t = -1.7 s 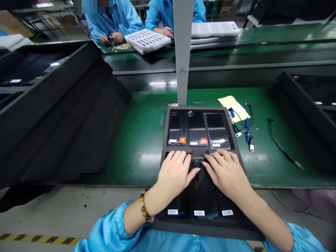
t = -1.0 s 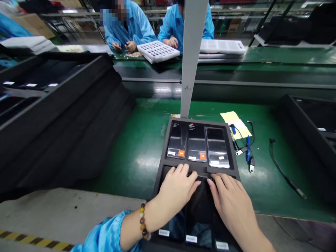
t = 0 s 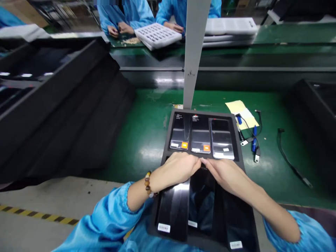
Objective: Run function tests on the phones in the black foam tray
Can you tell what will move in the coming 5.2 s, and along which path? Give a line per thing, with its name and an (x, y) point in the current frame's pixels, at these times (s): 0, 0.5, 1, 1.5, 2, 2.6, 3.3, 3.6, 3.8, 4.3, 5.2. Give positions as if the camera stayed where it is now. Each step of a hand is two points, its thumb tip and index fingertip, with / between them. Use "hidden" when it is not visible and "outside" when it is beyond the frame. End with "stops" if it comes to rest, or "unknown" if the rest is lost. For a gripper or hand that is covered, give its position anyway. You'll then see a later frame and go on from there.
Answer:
smartphone with white label: (173, 197) (175, 204) (174, 205) (175, 201) (172, 200) stops
smartphone with white label: (202, 197) (207, 214) (203, 212) (203, 213) (203, 213) (203, 214) (200, 212) (197, 214) (196, 209) stops
smartphone with white label: (236, 206) (247, 222) (232, 216) (229, 211) stops
left hand: (199, 162)/(192, 171) (200, 162)/(190, 174) (200, 175)/(193, 173) (184, 194)/(192, 176) (183, 191)/(194, 178) (193, 203)/(205, 200) (213, 221)/(212, 206) (212, 218)/(212, 207) (191, 201)/(197, 196) (161, 190)/(172, 181) (170, 204)/(183, 192)
right hand: (204, 162)/(209, 174) (202, 160)/(215, 179) (203, 170)/(210, 177) (223, 222)/(232, 197) (223, 216)/(230, 198) (225, 213)/(227, 202) (249, 223)/(248, 207) (250, 229)/(248, 210) (250, 242)/(245, 221) (217, 246)/(205, 224) (216, 234)/(203, 211)

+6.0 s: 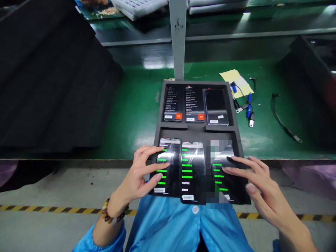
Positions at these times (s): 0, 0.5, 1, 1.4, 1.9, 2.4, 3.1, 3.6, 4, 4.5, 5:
left hand: (158, 171)/(169, 166) (156, 171)/(165, 162) (161, 184)/(168, 166) (151, 174)/(158, 164) (152, 180)/(159, 175) (149, 207)/(162, 197) (151, 163)/(158, 150) (160, 156)/(166, 143) (158, 174)/(163, 159) (146, 210)/(158, 197) (154, 219)/(166, 207)
right hand: (244, 187)/(228, 170) (238, 183)/(223, 163) (217, 201)/(203, 175) (256, 208)/(232, 182) (248, 218)/(227, 200) (230, 218)/(210, 196) (229, 162)/(217, 150) (191, 155)/(181, 147) (194, 180)/(180, 169) (197, 214)/(180, 204) (214, 219)/(196, 207)

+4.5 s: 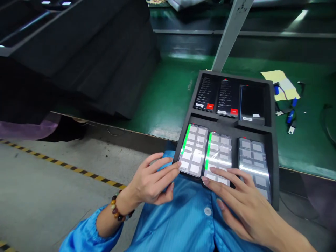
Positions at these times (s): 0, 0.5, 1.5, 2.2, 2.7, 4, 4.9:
left hand: (169, 181)/(184, 171) (177, 190)/(189, 183) (190, 158)/(209, 144) (190, 136)/(204, 125) (185, 135)/(198, 124) (188, 148)/(198, 136) (186, 142)/(195, 133)
right hand: (222, 198)/(205, 183) (238, 208)/(220, 192) (247, 167)/(233, 152) (233, 146)/(221, 133) (230, 146)/(217, 133) (231, 159)/(221, 144) (223, 151)/(211, 139)

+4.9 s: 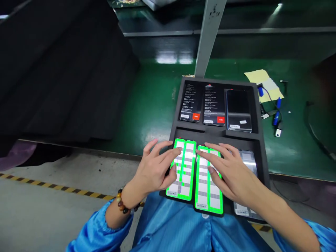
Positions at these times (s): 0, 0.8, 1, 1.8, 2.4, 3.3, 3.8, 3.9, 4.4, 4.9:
left hand: (173, 164)/(182, 152) (180, 167)/(189, 156) (182, 177)/(194, 166) (166, 180)/(178, 168) (170, 184)/(182, 172) (161, 184)/(173, 175) (179, 196)/(194, 183) (173, 194)/(188, 181) (162, 200)/(175, 189) (161, 202)/(174, 190)
right hand: (213, 169)/(199, 156) (231, 174)/(217, 160) (220, 182)/(205, 166) (211, 193)/(194, 176) (223, 197)/(207, 181) (221, 194)/(205, 179) (226, 199)/(211, 182) (218, 200)/(203, 185) (238, 207)/(220, 190) (236, 209)/(219, 190)

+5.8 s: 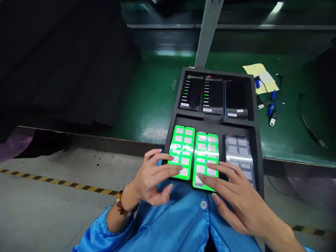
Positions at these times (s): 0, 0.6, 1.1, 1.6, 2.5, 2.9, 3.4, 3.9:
black foam tray: (215, 127) (213, 125) (208, 126) (204, 130) (199, 125) (197, 125) (197, 126) (200, 127)
left hand: (168, 184)/(180, 172) (165, 146)/(168, 133) (175, 123)/(173, 108) (182, 52)/(183, 62) (175, 46)/(185, 64) (175, 45)/(185, 64) (175, 45)/(185, 65) (178, 47)/(185, 64)
right hand: (220, 195)/(204, 179) (269, 169)/(259, 149) (249, 141)/(250, 123) (238, 146)/(229, 135) (254, 216)/(238, 198) (278, 222)/(259, 203) (269, 189)/(254, 173) (261, 154)/(247, 143)

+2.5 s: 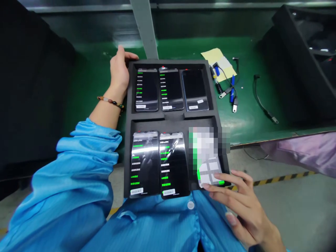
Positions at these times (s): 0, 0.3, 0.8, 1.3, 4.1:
right hand: (226, 213)/(211, 198) (246, 211)/(230, 196) (236, 181)/(222, 169) (226, 148)/(213, 139) (218, 178)/(206, 163)

